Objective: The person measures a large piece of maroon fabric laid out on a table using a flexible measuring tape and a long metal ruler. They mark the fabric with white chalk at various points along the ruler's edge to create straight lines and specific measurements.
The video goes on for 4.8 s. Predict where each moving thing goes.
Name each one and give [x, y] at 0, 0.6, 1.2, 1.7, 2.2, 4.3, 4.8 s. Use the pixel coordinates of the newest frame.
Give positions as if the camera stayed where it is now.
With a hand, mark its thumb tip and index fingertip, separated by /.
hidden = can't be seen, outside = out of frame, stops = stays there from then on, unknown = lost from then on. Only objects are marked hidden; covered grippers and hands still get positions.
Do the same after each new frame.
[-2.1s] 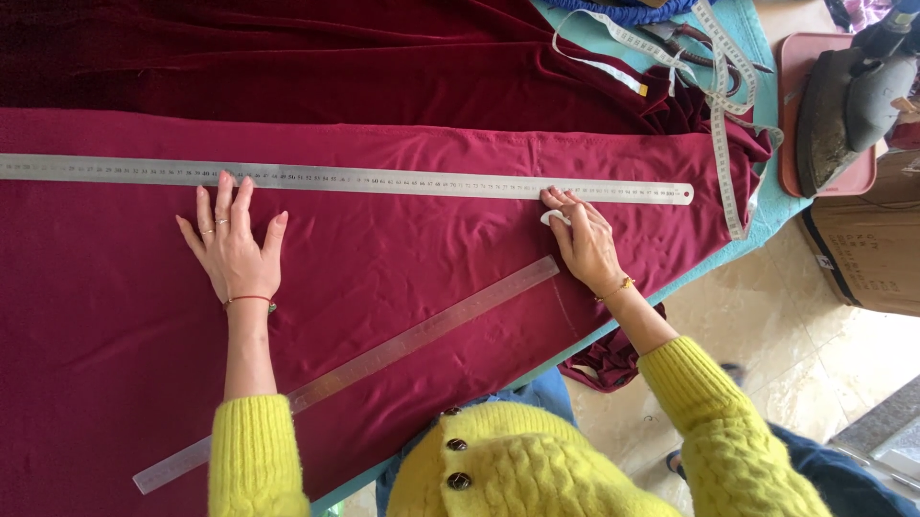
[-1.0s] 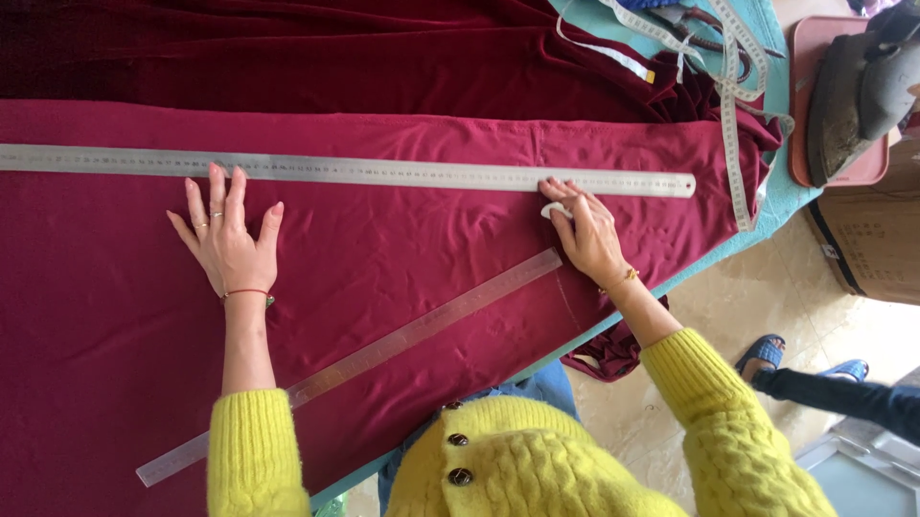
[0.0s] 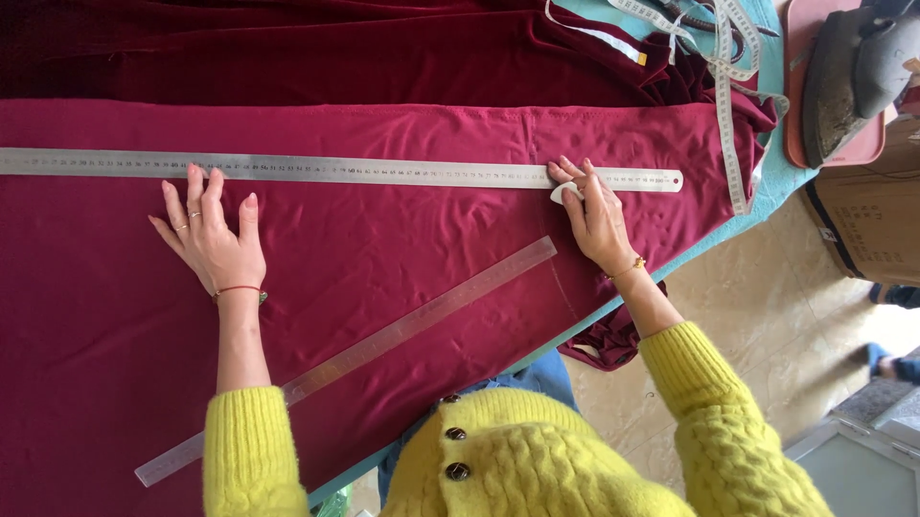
long metal ruler: [316, 169] [314, 166] [319, 164] [313, 163] [303, 162] [199, 156] [223, 149]
left hand: [251, 194]/[219, 173] [256, 197]/[221, 169] [262, 199]/[222, 166] [266, 199]/[223, 164] [271, 199]/[223, 163] outside outside
right hand: [566, 189]/[563, 190] [548, 201]/[549, 200] [549, 196]/[546, 178] [552, 193]/[545, 173] [546, 195]/[549, 189] unknown

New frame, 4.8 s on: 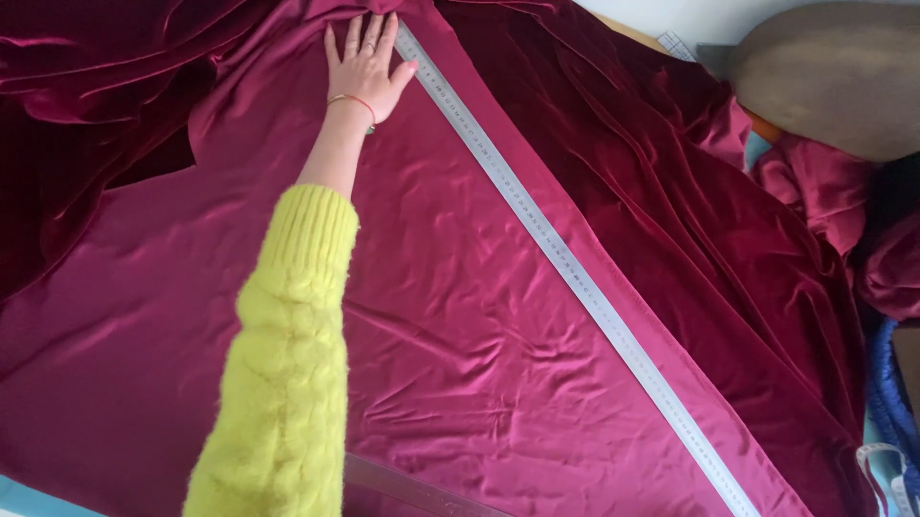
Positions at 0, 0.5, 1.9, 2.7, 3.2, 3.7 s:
long metal ruler: [582, 284] [604, 305] [667, 387] [648, 363] [577, 275] [560, 237]
white tailor's chalk: hidden outside outside outside [694, 366] [449, 65]
left hand: [417, 59]/[395, 14] [517, 204]/[496, 160] [532, 212]/[495, 169] [527, 216]/[481, 166] [454, 108]/[429, 87] [484, 118]/[431, 55]

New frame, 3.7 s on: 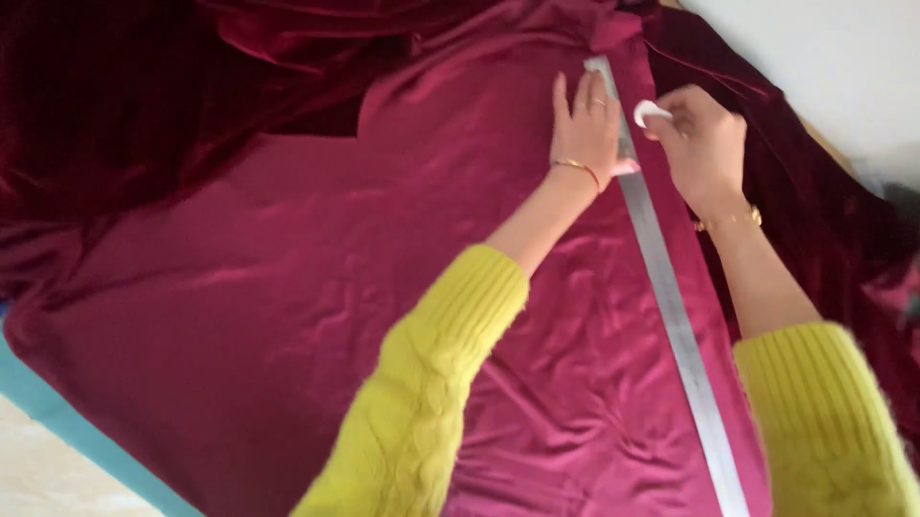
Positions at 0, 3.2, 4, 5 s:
long metal ruler: [676, 316] [591, 483] outside outside
white tailor's chalk: [650, 112] hidden outside outside
left hand: [636, 168]/[610, 89] [459, 312]/[440, 274] [452, 300]/[448, 281] [450, 302]/[449, 273]
right hand: [647, 113]/[657, 120] outside outside outside

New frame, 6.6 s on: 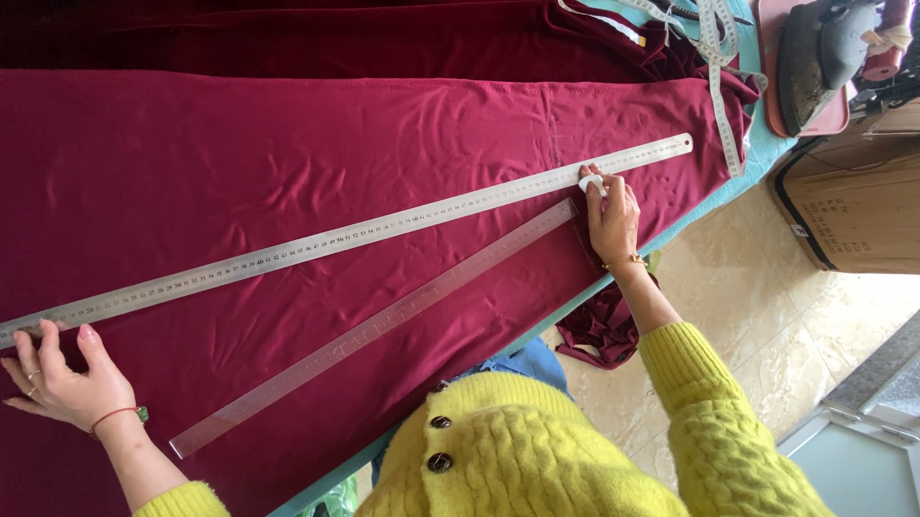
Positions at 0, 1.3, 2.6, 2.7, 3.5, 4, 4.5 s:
long metal ruler: [336, 238] [326, 242] [298, 251] [292, 251] [366, 235] [373, 230] [390, 225]
left hand: [84, 326]/[52, 320] [85, 324]/[51, 325] [72, 330]/[47, 336] [77, 323]/[49, 331] [80, 330]/[53, 324] [114, 312]/[86, 316] [352, 258]/[323, 238]

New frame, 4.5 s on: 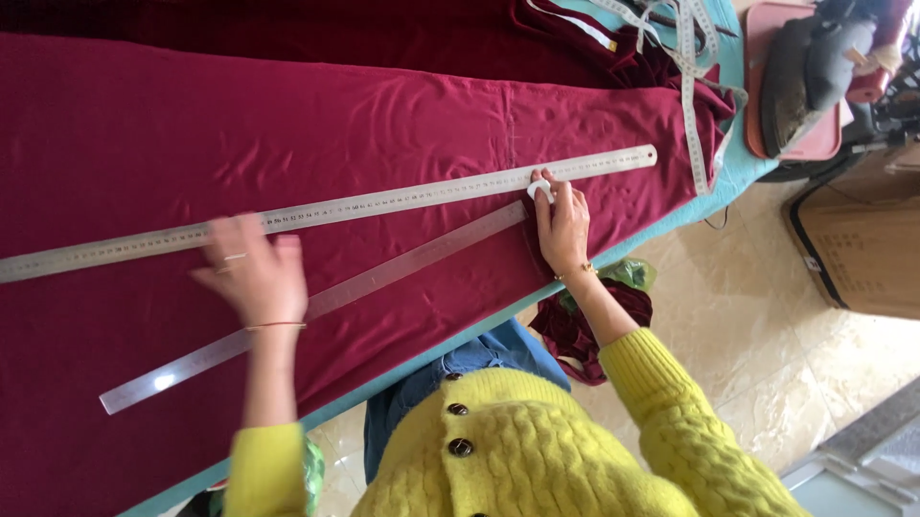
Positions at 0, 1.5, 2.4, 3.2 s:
long metal ruler: [319, 213] [294, 215] [291, 214] [286, 218]
white tailor's chalk: [539, 188] [552, 147] [528, 164] [499, 217]
left hand: [286, 242]/[255, 219] [428, 237]/[404, 200] stops
right hand: [537, 190]/[543, 193] [552, 148]/[563, 147] [529, 167]/[541, 166] [493, 219]/[505, 214]

